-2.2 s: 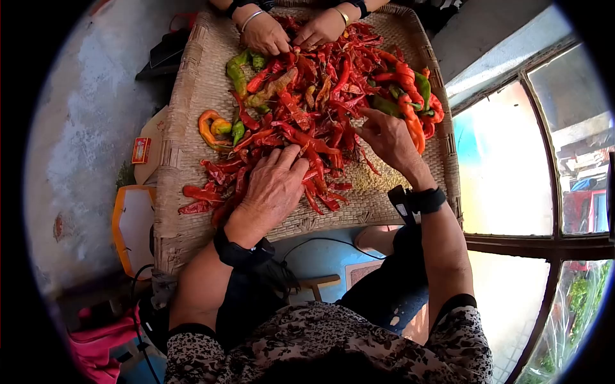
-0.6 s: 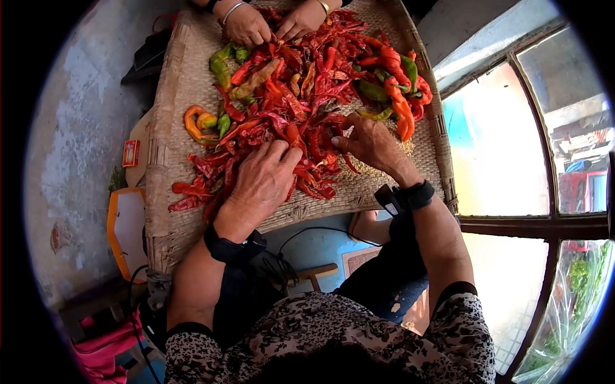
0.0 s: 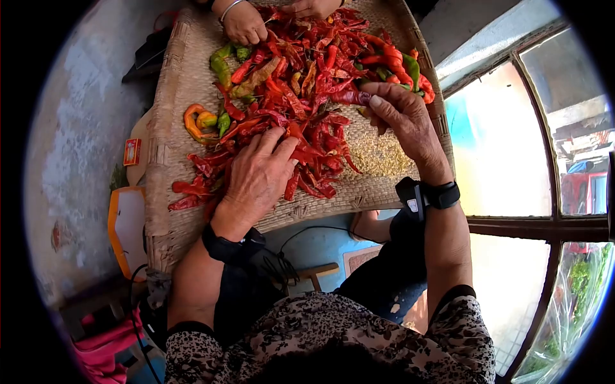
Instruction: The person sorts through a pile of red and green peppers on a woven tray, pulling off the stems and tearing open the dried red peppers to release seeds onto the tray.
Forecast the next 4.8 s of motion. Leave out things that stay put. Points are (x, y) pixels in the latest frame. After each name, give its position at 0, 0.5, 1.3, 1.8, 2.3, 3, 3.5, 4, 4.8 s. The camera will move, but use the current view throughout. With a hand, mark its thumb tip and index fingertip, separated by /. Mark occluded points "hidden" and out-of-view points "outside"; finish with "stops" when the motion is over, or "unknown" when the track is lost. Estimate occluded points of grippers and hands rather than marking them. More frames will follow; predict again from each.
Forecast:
dried red pepper: hidden hidden (345, 148) (334, 165) hidden hidden hidden hidden hidden
left hand: (287, 158)/(292, 136) (285, 158)/(290, 138) (293, 168)/(301, 151) (287, 163)/(291, 145) (287, 161)/(290, 146) (291, 164)/(291, 150) stops
right hand: (371, 96)/(362, 89) (326, 158)/(330, 137) (357, 147)/(359, 141) (347, 167)/(344, 160) (341, 124)/(340, 110) (351, 134)/(350, 129) (378, 71)/(366, 57) (339, 138)/(338, 130) (344, 138)/(353, 133)

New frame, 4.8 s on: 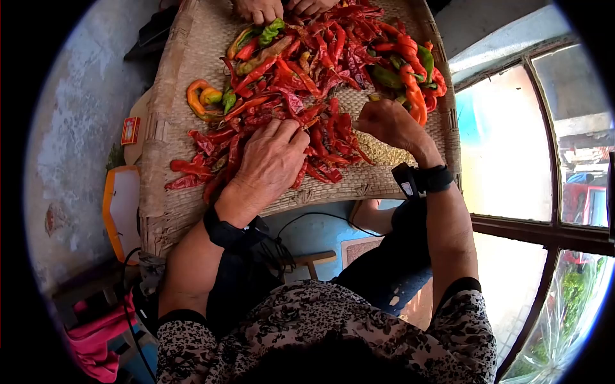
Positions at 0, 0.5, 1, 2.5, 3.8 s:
left hand: (298, 151)/(301, 135) (297, 150)/(299, 136) (315, 149)/(310, 125) (305, 149)/(307, 139) (300, 136)/(299, 130)
right hand: (354, 123)/(363, 119) (360, 118)/(362, 115) (336, 130)/(336, 133) (340, 147)/(336, 144) (359, 80)/(373, 53)

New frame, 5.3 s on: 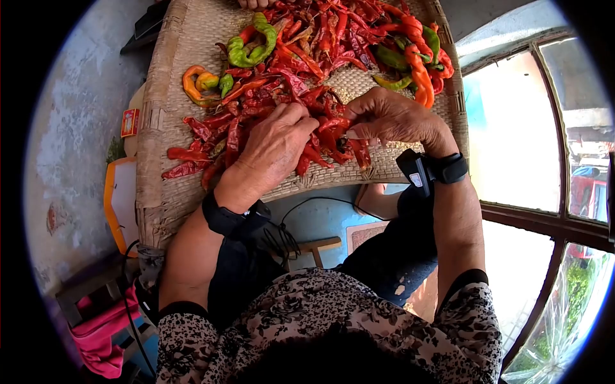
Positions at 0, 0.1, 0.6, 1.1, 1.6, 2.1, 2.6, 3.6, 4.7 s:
dried red pepper: (358, 150) (363, 52) hidden hidden hidden hidden hidden hidden hidden
dried red pepper: hidden hidden hidden hidden (314, 111) (339, 122) hidden hidden hidden
left hand: (303, 130)/(311, 117) (300, 132)/(308, 121) (309, 118)/(308, 102) (305, 136)/(307, 123) (312, 124)/(306, 111) (325, 153)/(334, 147) (321, 120)/(316, 111) (310, 149)/(317, 142) (314, 116)/(314, 108)
right hand: (347, 135)/(350, 135) (369, 54)/(356, 46) (322, 112)/(327, 106) (382, 46)/(369, 31) (319, 113)/(321, 96) (353, 111)/(348, 112) (332, 137)/(323, 116) (323, 122)/(322, 105) (319, 99)/(319, 82)

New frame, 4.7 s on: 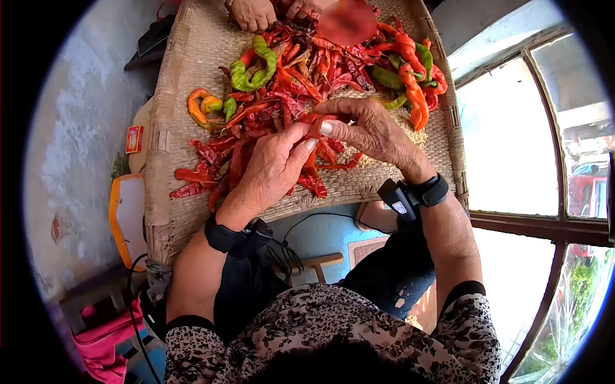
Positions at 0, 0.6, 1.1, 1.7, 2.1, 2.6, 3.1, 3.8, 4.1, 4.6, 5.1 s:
orange-red dried pepper: hidden hidden hidden (322, 131) (360, 23) (340, 47) stops
left hand: (312, 139)/(313, 131) (294, 159)/(304, 147) (294, 159)/(296, 157) (301, 152)/(302, 120) (305, 165)/(315, 153) (303, 157)/(304, 155) (304, 155)/(304, 146) (301, 160)/(298, 153) (304, 154)/(301, 138) (301, 164)/(305, 149) (300, 162)/(302, 149)
right hand: (316, 124)/(317, 106) (389, 51)/(382, 47) (312, 173)/(309, 149) (329, 134)/(322, 132) (370, 65)/(381, 34) (332, 140)/(334, 127) (340, 161)/(339, 153) (326, 149)/(325, 141) (326, 146)/(324, 135) (366, 63)/(361, 58) (317, 131)/(317, 117)

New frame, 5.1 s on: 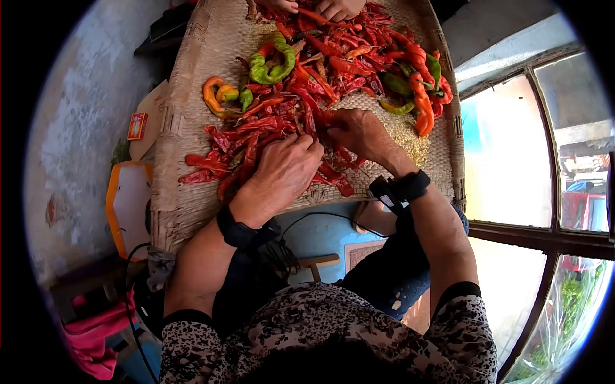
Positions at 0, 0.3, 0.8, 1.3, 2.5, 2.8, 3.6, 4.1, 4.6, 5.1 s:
left hand: (313, 159)/(316, 146) (311, 148)/(314, 121) (311, 156)/(311, 142) (309, 157)/(308, 141) (310, 157)/(309, 147) (309, 157)/(308, 147) (297, 137)/(298, 130) (300, 138)/(301, 134) (309, 144)/(312, 132) (311, 148)/(311, 132)
right hand: (330, 130)/(330, 117) (338, 143)/(334, 132) (349, 118)/(341, 106) (346, 143)/(345, 140) (385, 80)/(378, 78) (326, 114)/(329, 103) (319, 128)/(320, 119) (355, 112)/(355, 110) (318, 147)/(324, 140) (358, 112)/(350, 95)

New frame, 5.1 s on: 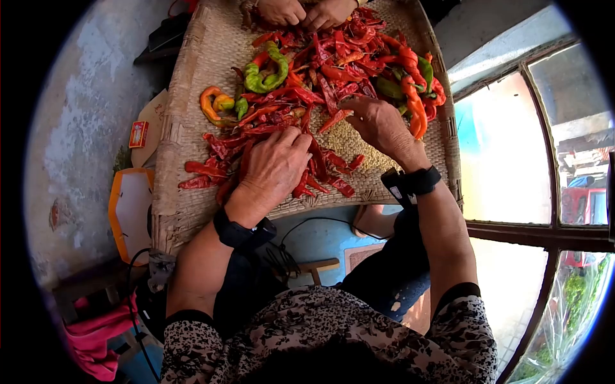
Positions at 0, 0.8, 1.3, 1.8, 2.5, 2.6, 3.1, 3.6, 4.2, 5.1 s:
dried red pepper: hidden hidden hidden hidden hidden hidden (336, 139) (362, 119) hidden hidden
left hand: (305, 152)/(305, 137) (305, 154)/(306, 141) (312, 158)/(317, 142) (316, 155)/(321, 128) (318, 164)/(326, 147) (323, 173)/(331, 156) (326, 190)/(336, 176) (327, 175)/(328, 167) (321, 140)/(311, 134) (319, 147)/(313, 140)
right hand: (350, 116)/(342, 100) (379, 70)/(380, 59) (322, 166)/(324, 157) (325, 139)/(328, 135) (352, 133)/(352, 120) (350, 146)/(350, 137) (349, 135)/(350, 129) (381, 116)/(377, 115) (338, 153)/(340, 145) (361, 155)/(361, 149)

